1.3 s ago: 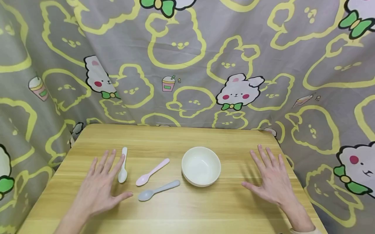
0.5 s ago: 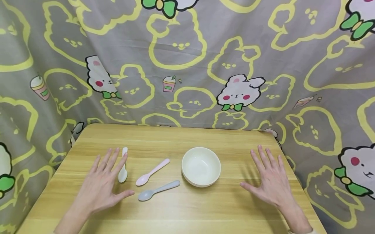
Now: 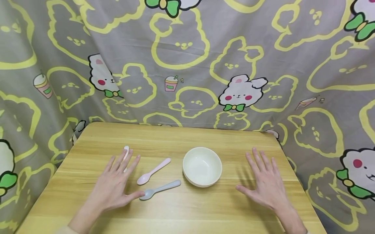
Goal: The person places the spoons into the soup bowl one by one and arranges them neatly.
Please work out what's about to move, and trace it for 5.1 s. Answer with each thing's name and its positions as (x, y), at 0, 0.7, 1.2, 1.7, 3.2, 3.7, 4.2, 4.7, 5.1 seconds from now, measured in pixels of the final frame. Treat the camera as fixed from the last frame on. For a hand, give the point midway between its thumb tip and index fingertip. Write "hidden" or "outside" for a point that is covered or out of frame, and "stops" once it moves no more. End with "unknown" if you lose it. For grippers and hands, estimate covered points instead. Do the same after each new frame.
gray-blue plastic spoon: (161, 189) (161, 189) (161, 189) (161, 189) (172, 185) (172, 185) (171, 185) stops
left hand: (141, 175) (154, 180) (164, 185) (169, 188) stops
right hand: (242, 171) (227, 172) (219, 176) (216, 178) stops

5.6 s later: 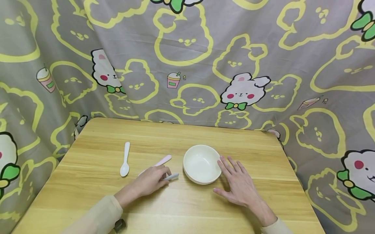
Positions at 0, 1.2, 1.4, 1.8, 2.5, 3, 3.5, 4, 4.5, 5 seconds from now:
gray-blue plastic spoon: (168, 178) (162, 168) (163, 165) (167, 160) (173, 151) (180, 147) (185, 152) (186, 154) (186, 156) (187, 159)
left hand: (169, 181) (169, 162) (169, 158) (170, 153) (172, 144) (178, 140) (183, 145) (184, 149) (183, 151) (183, 153)

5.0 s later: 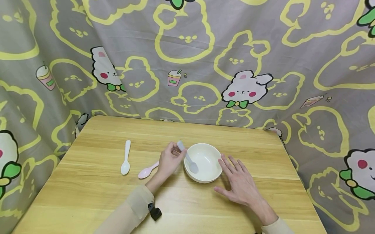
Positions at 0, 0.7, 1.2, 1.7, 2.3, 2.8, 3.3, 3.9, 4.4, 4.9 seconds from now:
gray-blue plastic spoon: (188, 157) (192, 162) (194, 163) (196, 162) (198, 159) stops
left hand: (184, 151) (187, 155) (189, 155) (190, 153) (193, 151) (192, 148) (183, 149) (171, 150) (167, 152) (164, 156)

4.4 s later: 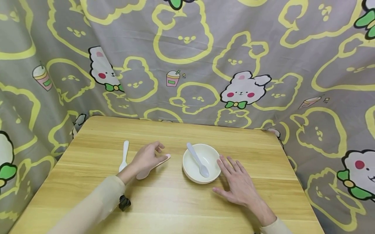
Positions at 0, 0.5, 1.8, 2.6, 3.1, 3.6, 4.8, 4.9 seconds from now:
left hand: (166, 153) (162, 157) (164, 160) (164, 161) (163, 162) (163, 160) (167, 154) (168, 153)

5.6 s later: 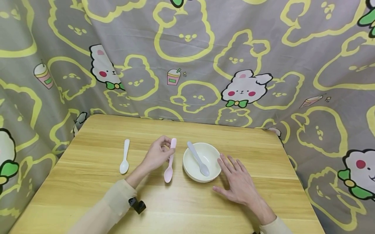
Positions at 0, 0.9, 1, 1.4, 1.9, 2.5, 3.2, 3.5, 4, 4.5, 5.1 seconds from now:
pink plastic spoon: (171, 160) (179, 152) (179, 152) (181, 150) (183, 151) (185, 154) (189, 156) (190, 156) (193, 156) (195, 156) (197, 156)
left hand: (174, 148) (178, 141) (178, 140) (179, 138) (180, 141) (182, 145) (183, 147) (185, 147) (187, 146) (191, 146) (193, 146)

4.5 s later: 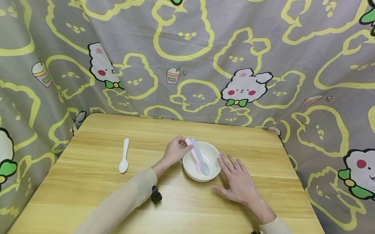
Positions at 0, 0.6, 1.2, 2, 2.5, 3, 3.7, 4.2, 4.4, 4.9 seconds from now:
left hand: (190, 145) (193, 145) (192, 145) (181, 141) (166, 141) (151, 140) (133, 137) (125, 139) (124, 141) (124, 144)

